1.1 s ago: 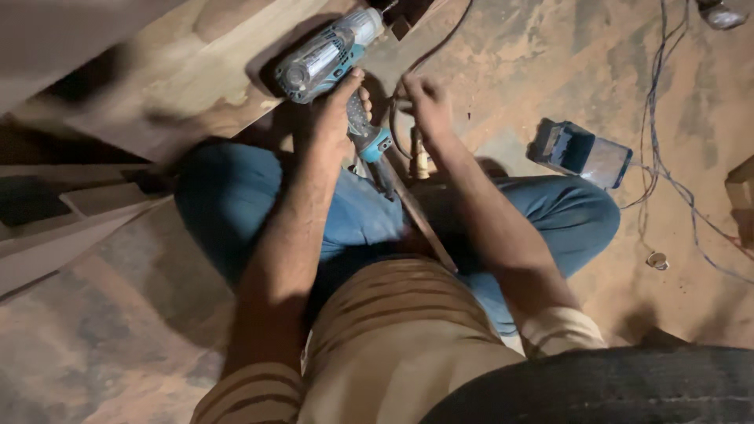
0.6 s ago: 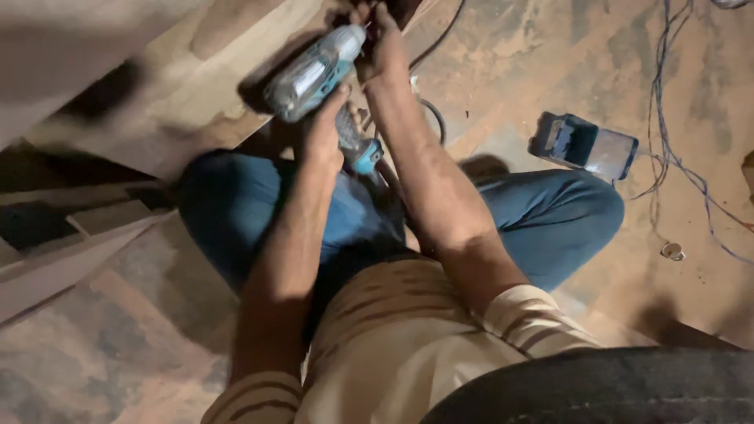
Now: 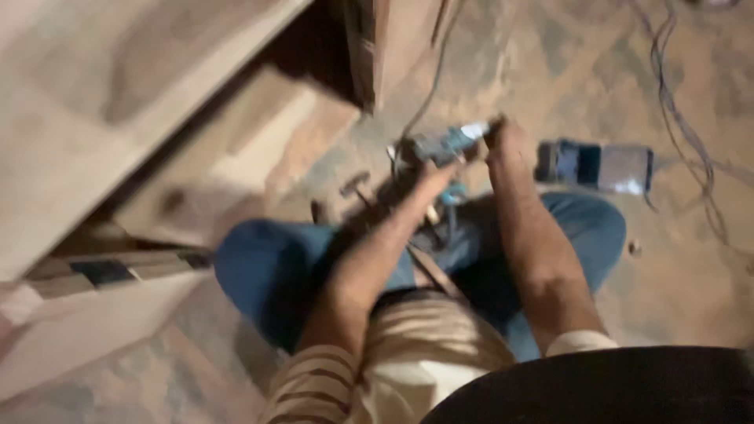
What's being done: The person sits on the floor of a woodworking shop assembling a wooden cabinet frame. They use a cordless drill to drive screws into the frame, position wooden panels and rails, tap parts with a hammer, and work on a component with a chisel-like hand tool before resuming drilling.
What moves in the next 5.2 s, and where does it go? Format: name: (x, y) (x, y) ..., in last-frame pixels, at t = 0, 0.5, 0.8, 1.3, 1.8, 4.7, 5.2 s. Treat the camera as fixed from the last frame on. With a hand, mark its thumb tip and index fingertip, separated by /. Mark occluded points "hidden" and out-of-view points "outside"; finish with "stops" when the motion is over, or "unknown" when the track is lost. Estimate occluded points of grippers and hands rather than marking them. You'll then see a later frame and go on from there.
teal and grey power drill: (445, 151) (471, 154) stops
wooden cabinet door with faceted panel: (406, 45) (406, 45) (386, 61) (348, 91) (284, 85) hidden (298, 88)
left hand: (473, 147)/(458, 134) (514, 72)/(497, 43) unknown
right hand: (493, 99)/(474, 104) (509, 117)/(501, 130) (531, 113)/(531, 127) (522, 93)/(518, 97) (497, 104)/(497, 110) (392, 214)/(391, 210) (379, 212)/(381, 202)

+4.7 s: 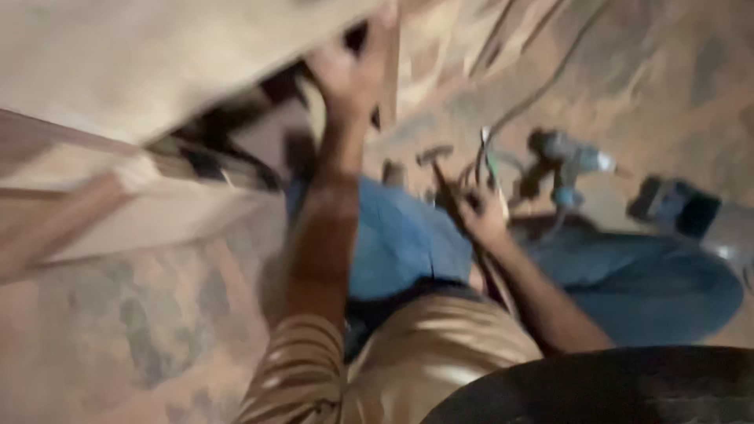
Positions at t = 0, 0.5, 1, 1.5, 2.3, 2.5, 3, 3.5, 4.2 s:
right hand: (464, 199)/(464, 194) (452, 193)/(456, 183) (451, 191)/(455, 182) (451, 189)/(456, 182) outside outside outside outside (506, 173)/(524, 149)

